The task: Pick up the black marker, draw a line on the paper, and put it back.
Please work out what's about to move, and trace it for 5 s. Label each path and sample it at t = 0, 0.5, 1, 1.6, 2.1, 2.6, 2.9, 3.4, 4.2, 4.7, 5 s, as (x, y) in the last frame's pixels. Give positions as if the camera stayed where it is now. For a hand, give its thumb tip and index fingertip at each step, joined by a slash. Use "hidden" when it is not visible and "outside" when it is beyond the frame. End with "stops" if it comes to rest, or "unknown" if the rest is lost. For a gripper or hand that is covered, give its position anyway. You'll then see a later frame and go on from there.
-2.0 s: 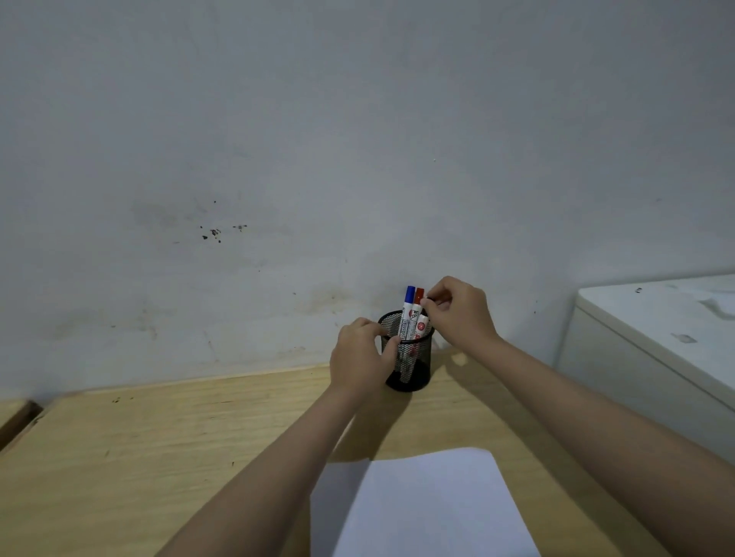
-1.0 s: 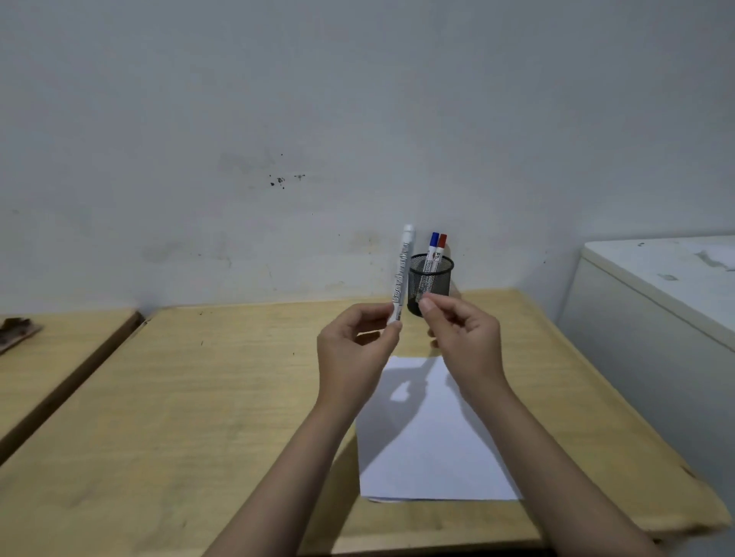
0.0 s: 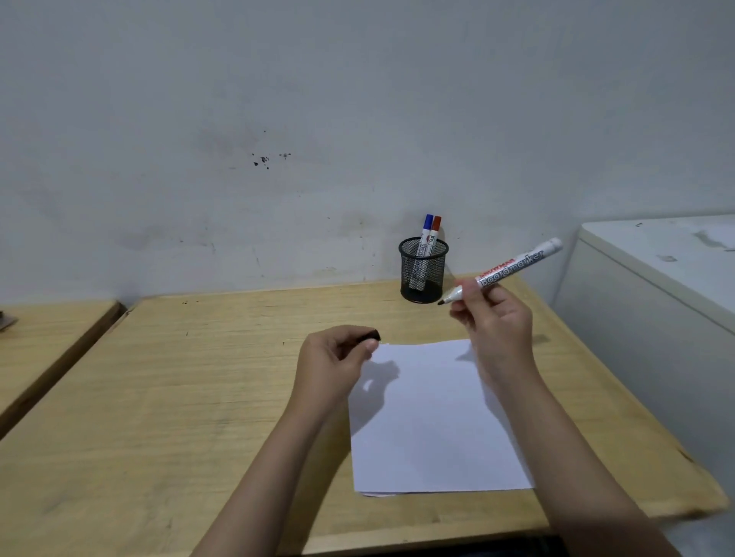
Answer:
black marker: (501, 271) (467, 290) (400, 313) (388, 323) (384, 325) (382, 325) (380, 326) (381, 326) (410, 314) (420, 302) (422, 290)
black marker cap: (372, 336) (345, 325) (344, 328) (344, 328) (344, 328) (344, 328) (344, 328) (344, 328) (337, 323) (356, 308) (365, 301)
left hand: (374, 341)/(380, 331) (343, 328)/(348, 327) (361, 368)/(346, 349) (359, 379)/(348, 352) (356, 377)/(345, 350) (355, 376)/(345, 346) (354, 375)/(344, 347) (353, 376)/(344, 346) (347, 326)/(350, 324) (352, 311)/(355, 304) (362, 305)/(365, 298)
right hand: (463, 279)/(456, 287) (429, 301)/(430, 309) (365, 325)/(373, 323) (356, 325)/(372, 332) (352, 327)/(369, 334) (347, 330)/(366, 335) (346, 332)/(366, 336) (350, 337)/(367, 337) (383, 298)/(393, 309) (384, 289)/(396, 300) (389, 275)/(403, 296)

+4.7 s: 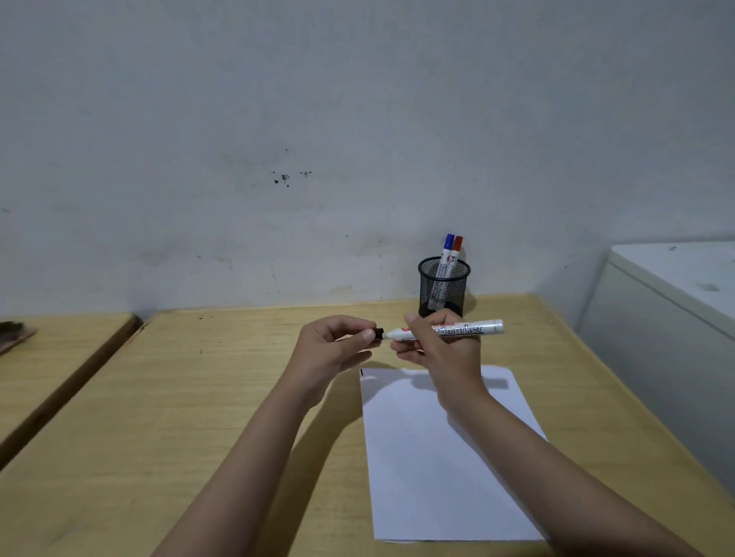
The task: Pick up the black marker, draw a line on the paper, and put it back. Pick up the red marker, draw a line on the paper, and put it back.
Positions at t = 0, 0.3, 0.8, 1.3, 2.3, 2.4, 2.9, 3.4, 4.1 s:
black marker: (446, 331) (449, 320) (435, 311) (439, 271) (456, 274) stops
red marker: (449, 272) (449, 272) (449, 272) (449, 272) (449, 272) (448, 272) (462, 247) (420, 234) (442, 259)
black marker cap: (377, 334) (388, 329) (381, 321) (408, 259) (465, 244) (456, 243) stops
red marker cap: (457, 243) (457, 243) (457, 243) (457, 243) (457, 243) (456, 241) (475, 223) (446, 276) (395, 304)
left hand: (372, 336)/(375, 330) (383, 332)/(387, 325) (378, 322)/(377, 315) (419, 258)/(408, 244) (441, 269)/(427, 264) (442, 268)/(427, 265) (444, 261)/(440, 257) (433, 251)/(428, 243) (420, 297)/(409, 274)
right hand: (406, 315)/(419, 327) (413, 301)/(428, 325) (400, 292)/(404, 317) (430, 272)/(431, 248) (454, 249)/(460, 233) (451, 244)/(459, 237) (477, 211)/(471, 213) (445, 291)/(454, 288) (435, 252)/(436, 258)

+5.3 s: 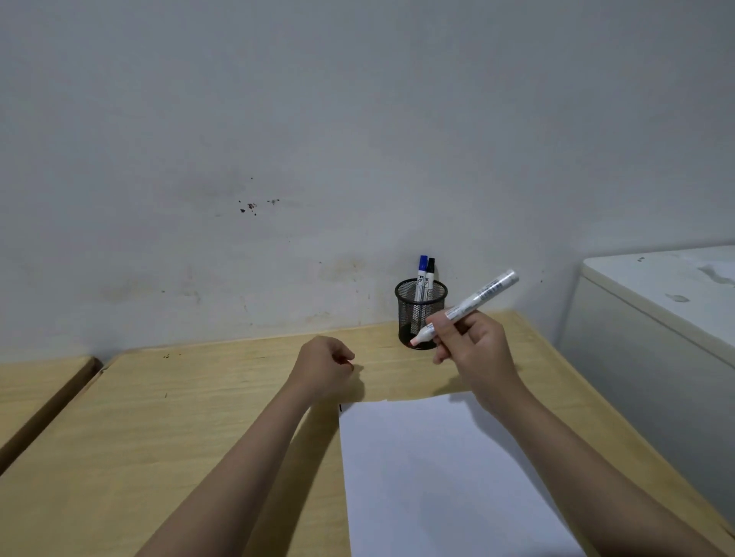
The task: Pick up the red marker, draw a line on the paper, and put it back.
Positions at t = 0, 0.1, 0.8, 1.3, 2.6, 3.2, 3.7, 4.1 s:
red marker: (465, 308) (462, 307) (376, 375) (364, 385) (404, 368) (440, 343) (465, 366) (458, 360)
red marker cap: (348, 362) (348, 363) (350, 372) (350, 372) (350, 372) (373, 346) (385, 350) (375, 330)
left hand: (347, 365)/(354, 360) (349, 370)/(355, 364) (351, 438)/(342, 409) (349, 437)/(341, 406) (353, 386)/(349, 361) (367, 349)/(368, 342) (378, 353)/(382, 343) (370, 334)/(369, 323)
right hand: (434, 314)/(429, 328) (431, 318)/(431, 331) (360, 381)/(358, 382) (356, 397)/(356, 401) (398, 363)/(394, 362) (417, 333)/(413, 337) (410, 332)/(407, 342) (404, 316)/(389, 334)

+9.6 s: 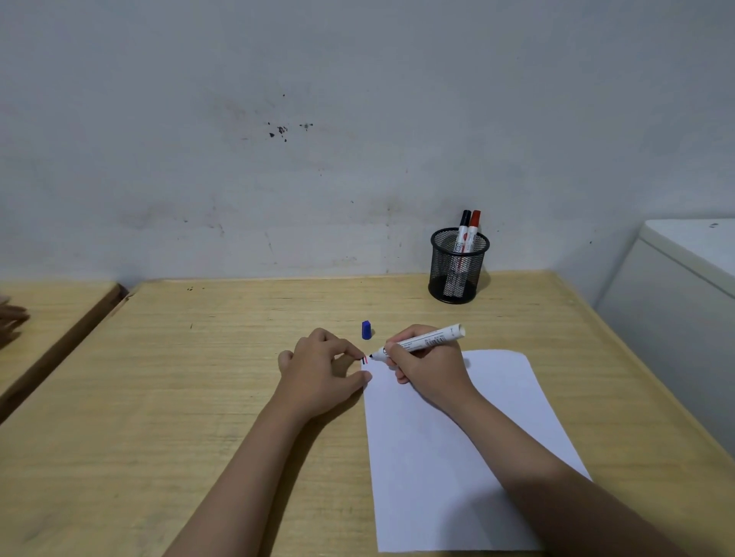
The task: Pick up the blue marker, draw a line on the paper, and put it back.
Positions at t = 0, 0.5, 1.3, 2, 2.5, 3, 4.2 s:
blue marker: (418, 343) (414, 345) (445, 333) (488, 297) (490, 276) (457, 299) (475, 250)
blue marker cap: (366, 330) (366, 330) (366, 330) (412, 296) (419, 284) (425, 247) (482, 216)
left hand: (372, 368)/(366, 352) (372, 368)/(367, 351) (373, 349)/(373, 316) (402, 298)/(408, 292) (410, 286)/(419, 281) (434, 245)/(417, 233) (467, 238)/(440, 239)
right hand: (388, 346)/(388, 349) (385, 349)/(385, 350) (412, 326)/(412, 328) (447, 287)/(446, 295) (438, 271)/(436, 279) (439, 268)/(448, 249) (484, 233)/(479, 210)

